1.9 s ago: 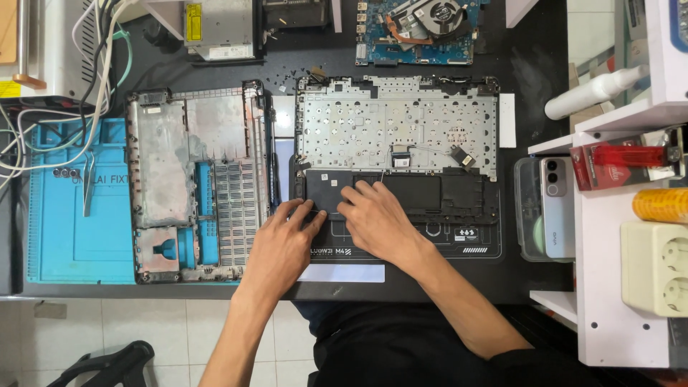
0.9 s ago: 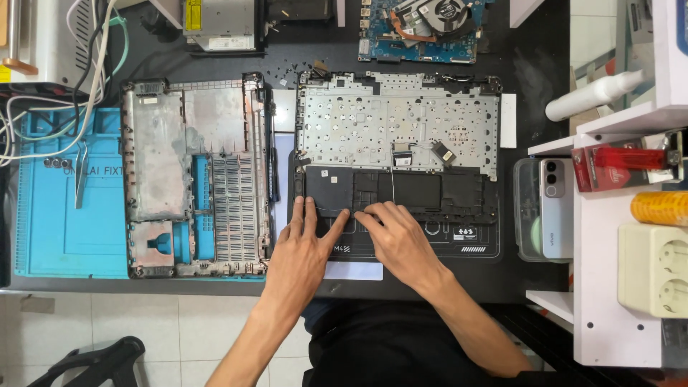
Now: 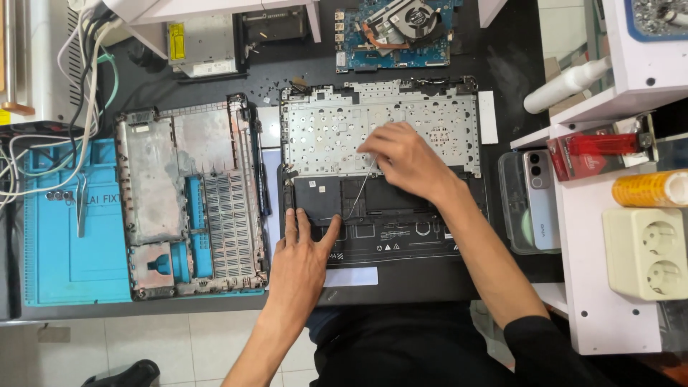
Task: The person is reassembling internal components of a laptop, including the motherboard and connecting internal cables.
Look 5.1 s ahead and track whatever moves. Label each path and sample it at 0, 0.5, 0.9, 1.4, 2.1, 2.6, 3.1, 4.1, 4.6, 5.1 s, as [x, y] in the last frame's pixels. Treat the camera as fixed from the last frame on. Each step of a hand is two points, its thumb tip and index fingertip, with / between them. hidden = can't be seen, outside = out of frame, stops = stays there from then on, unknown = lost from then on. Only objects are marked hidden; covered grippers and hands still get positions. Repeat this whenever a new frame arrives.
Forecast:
small black laptop speaker with thin wire: [439, 165] [452, 180] [459, 239] [454, 229] [454, 231] [452, 232] [465, 229] [471, 227] stops
left hand: [310, 248]/[333, 211] [304, 249]/[334, 210] [306, 248]/[334, 209] [303, 252]/[337, 209] [310, 250]/[321, 212] [330, 246]/[345, 208] [343, 250]/[359, 212] [346, 251]/[356, 215] [350, 250]/[358, 212] [352, 248]/[360, 212]
right hand: [374, 156]/[363, 150] [440, 183]/[424, 179] [431, 240]/[451, 244] [437, 222]/[452, 227] [437, 218]/[449, 221] [437, 222]/[446, 225] [438, 220]/[450, 216] [384, 216]/[387, 216] [393, 206]/[397, 208] [391, 215]/[398, 219]

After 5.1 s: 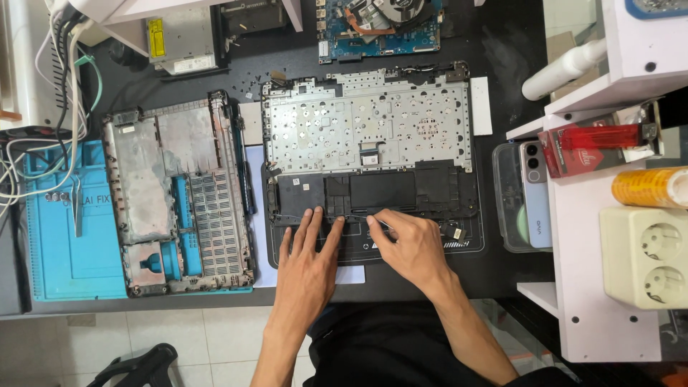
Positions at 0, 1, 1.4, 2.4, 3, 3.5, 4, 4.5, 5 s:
left hand: [331, 254]/[338, 217] [337, 252]/[348, 217] [338, 252]/[352, 216] [361, 259]/[362, 215] [363, 265]/[354, 213] [357, 263]/[348, 218] [353, 257]/[357, 214] [346, 261]/[341, 221] [335, 259]/[362, 214]
right hand: [370, 220]/[378, 223] [380, 223]/[387, 229] [381, 224]/[392, 233] [381, 218]/[388, 223] [374, 222]/[382, 219] [368, 216]/[375, 217] [369, 217]/[376, 217] [379, 217]/[384, 216] [389, 217]/[395, 216]

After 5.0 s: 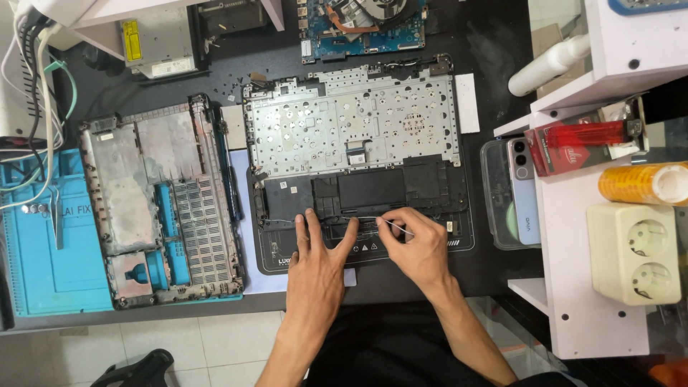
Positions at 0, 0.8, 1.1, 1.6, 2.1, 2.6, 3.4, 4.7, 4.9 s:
left hand: [327, 263]/[352, 216] [326, 264]/[351, 216] [371, 253]/[375, 214] [379, 247]/[384, 215] [387, 247]/[396, 213] [392, 247]/[397, 213] [396, 246]/[396, 212] [400, 253]/[404, 213] [401, 254]/[406, 211]
right hand: [380, 218]/[385, 217] [382, 214]/[394, 220] [384, 215]/[392, 215] [409, 216]/[411, 214] [410, 213]/[420, 216] [417, 217]/[426, 219] [406, 213]/[421, 221] [422, 210]/[429, 209] [419, 212]/[428, 212]

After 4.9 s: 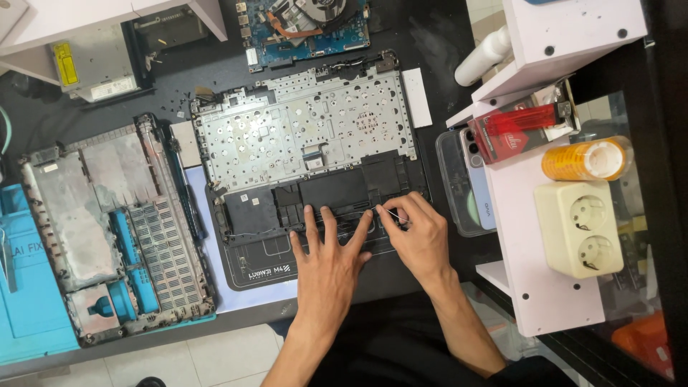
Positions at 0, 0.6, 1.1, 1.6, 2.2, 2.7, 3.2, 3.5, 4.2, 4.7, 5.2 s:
small black laptop speaker with thin wire: hidden [417, 224] [418, 224] [420, 221] [423, 219] [438, 221] [439, 223] [439, 216] [453, 219] [459, 201] [453, 188]
left hand: [367, 251]/[367, 209] [372, 249]/[371, 209] [386, 255]/[385, 212] [386, 245]/[384, 205] [391, 241]/[386, 207] [390, 243]/[386, 208] [402, 243]/[403, 206] stops
right hand: [380, 208]/[388, 207] [396, 213]/[403, 212] [399, 215]/[407, 216] [399, 211]/[408, 211] [399, 209]/[411, 212] [419, 208]/[427, 207] [419, 209]/[427, 207] [419, 202]/[426, 200] [435, 207]/[443, 198] [439, 203]/[462, 181] [450, 190]/[456, 174]

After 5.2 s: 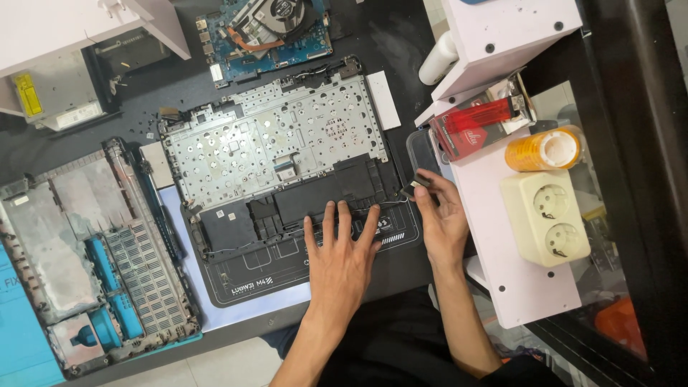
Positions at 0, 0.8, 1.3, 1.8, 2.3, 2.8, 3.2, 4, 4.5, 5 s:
small black laptop speaker with thin wire: [420, 186] [401, 185] [398, 185] [400, 182] [404, 173] [401, 174] [398, 174] [401, 176] [401, 177] [407, 177]
right hand: [418, 189]/[422, 172] [403, 194]/[406, 183] [403, 197]/[403, 191] [413, 190]/[405, 178] [414, 185]/[395, 180] [407, 179]/[399, 170] [402, 176]/[400, 161] [404, 179]/[402, 165] [405, 174]/[402, 161] [412, 178]/[408, 163]

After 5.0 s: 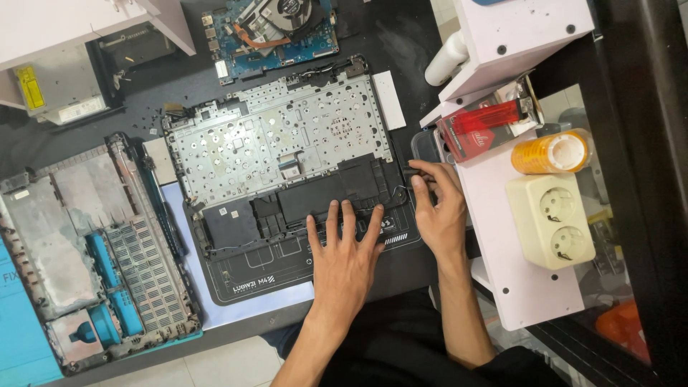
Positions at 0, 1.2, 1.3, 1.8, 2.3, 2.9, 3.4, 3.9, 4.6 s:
small black laptop speaker with thin wire: [411, 177] [399, 177] [398, 177] [393, 177] [393, 178] [392, 177] [394, 177] [392, 176] [389, 175]
right hand: [416, 178]/[412, 163] [404, 179]/[404, 165] [403, 180]/[403, 164] [400, 179]/[398, 163] [400, 180]/[397, 166] [399, 179]/[396, 165] [402, 177]/[399, 163] [399, 174]/[397, 160] [397, 171]/[395, 158]

